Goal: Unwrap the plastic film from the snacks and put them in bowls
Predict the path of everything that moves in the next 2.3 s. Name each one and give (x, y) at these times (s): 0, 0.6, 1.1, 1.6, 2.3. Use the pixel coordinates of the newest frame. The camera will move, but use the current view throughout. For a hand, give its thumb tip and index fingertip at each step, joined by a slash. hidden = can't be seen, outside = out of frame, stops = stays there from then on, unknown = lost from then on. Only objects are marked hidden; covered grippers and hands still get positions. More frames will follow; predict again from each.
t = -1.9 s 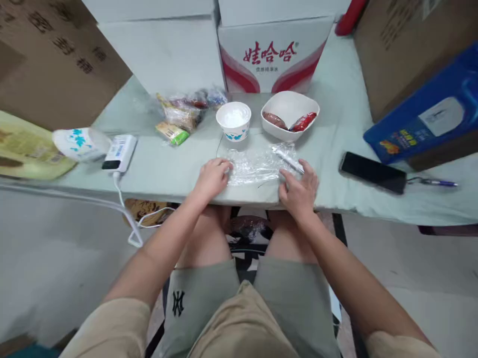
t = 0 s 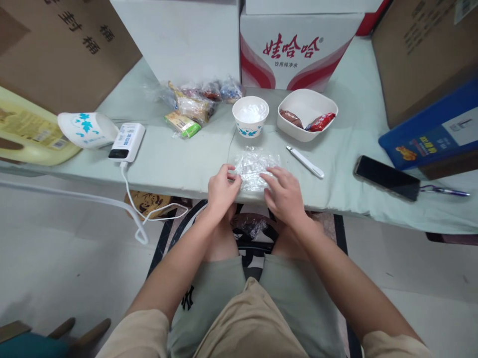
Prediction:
clear plastic film: (255, 167) (249, 173) (249, 178) (248, 179) (258, 175)
left hand: (237, 176)/(237, 170) (244, 173)/(249, 164) (234, 192)/(242, 189) (238, 171)/(238, 160) (261, 185)/(257, 176)
right hand: (268, 187)/(260, 173) (257, 192)/(249, 179) (262, 196)/(257, 196) (262, 188)/(252, 177) (268, 188)/(264, 178)

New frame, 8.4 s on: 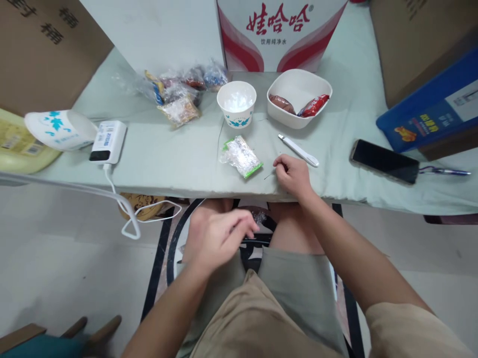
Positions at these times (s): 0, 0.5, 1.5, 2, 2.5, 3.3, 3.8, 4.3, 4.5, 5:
green-edged cracker packet: (243, 157) (248, 155) (259, 155) (260, 153) (265, 154) (257, 159) (255, 161) (255, 161) (257, 162) (247, 156)
clear plastic film: (240, 156) (246, 154) (259, 153) (260, 152) (264, 153) (253, 158) (252, 159) (249, 159) (256, 171) (248, 181)
white utility knife: (299, 150) (299, 150) (291, 164) (271, 154) (311, 172) (309, 152) stops
right hand: (279, 167)/(273, 170) (279, 166)/(273, 169) (300, 168)/(298, 168) (274, 159)/(272, 150) (316, 185)/(315, 170) (283, 166)/(274, 167) (280, 166)/(271, 171) (271, 183)/(266, 170) (249, 191)/(245, 195) (248, 167)/(249, 160)

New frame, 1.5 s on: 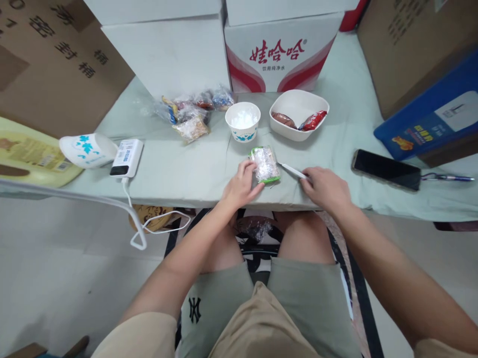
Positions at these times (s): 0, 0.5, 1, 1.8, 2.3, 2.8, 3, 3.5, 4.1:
green-edged cracker packet: (265, 165) (266, 164) (270, 165) (263, 170) (262, 171) (262, 171) (264, 172) (254, 166) (262, 157)
clear plastic film: (264, 164) (265, 163) (269, 164) (259, 168) (258, 170) (256, 170) (263, 181) (256, 190) (257, 179)
white utility knife: (296, 173) (276, 164) (316, 180) (312, 162) stops
left hand: (262, 183)/(259, 166) (264, 189)/(269, 169) (262, 187)/(266, 168) (230, 165)/(229, 164) (234, 172)/(237, 172) (244, 169)/(239, 185) (252, 179)/(247, 187) (242, 176)/(238, 181) (240, 168)/(241, 173)
right hand: (304, 177)/(302, 177) (280, 169)/(277, 161) (320, 192)/(319, 179) (288, 175)/(279, 176) (286, 175)/(277, 180) (278, 191)/(273, 179) (257, 199)/(253, 203) (255, 177)/(255, 170) (268, 167)/(269, 162)

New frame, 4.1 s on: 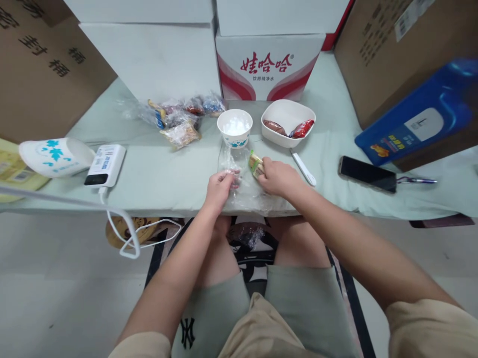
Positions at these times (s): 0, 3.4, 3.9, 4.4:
green-edged cracker packet: (256, 164) hidden (278, 118) (278, 118)
clear plastic film: (252, 187) (248, 190) (259, 194) (264, 191)
left hand: (235, 176)/(236, 181) (227, 183)/(220, 194) (226, 183)/(223, 194) (228, 182)/(226, 193)

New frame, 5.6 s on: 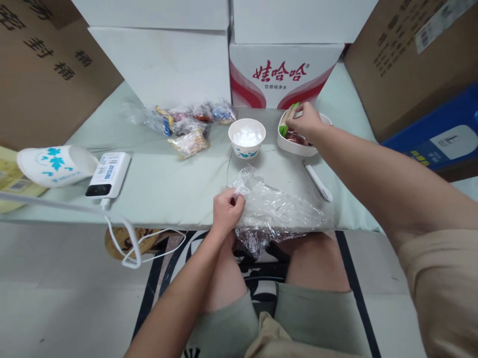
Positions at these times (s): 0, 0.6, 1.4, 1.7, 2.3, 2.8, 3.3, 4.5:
clear plastic film: (276, 209) (275, 209) (276, 208) (276, 206) (276, 209) (275, 209) (276, 211) (250, 216)
left hand: (240, 196)/(236, 208) (240, 196)/(234, 208) (240, 196)/(235, 208) (241, 197)/(236, 208) (240, 197)/(233, 208) (240, 197)/(234, 208) (241, 196)/(238, 206) (209, 231)/(214, 233)

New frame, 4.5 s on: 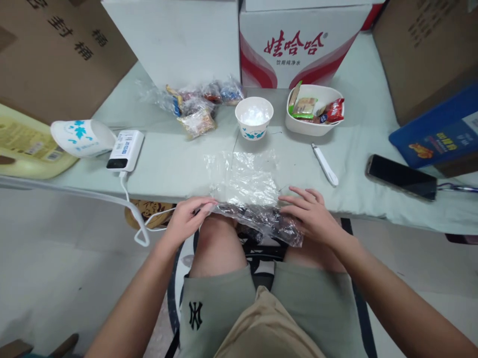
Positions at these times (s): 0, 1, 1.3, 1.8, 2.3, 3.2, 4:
clear plastic film: (251, 193) (246, 184) (249, 180) (241, 189) (260, 199) (267, 174) (289, 181)
left hand: (211, 203)/(216, 206) (205, 174)/(204, 177) (207, 176)/(207, 162) (209, 196)/(197, 179) (240, 215)/(228, 214) (252, 178)/(243, 163) (279, 192)/(271, 164)
right hand: (285, 216)/(280, 213) (278, 186)/(291, 164) (280, 190)/(285, 165) (254, 194)/(246, 176) (274, 228)/(262, 221) (284, 193)/(283, 174) (303, 192)/(327, 161)

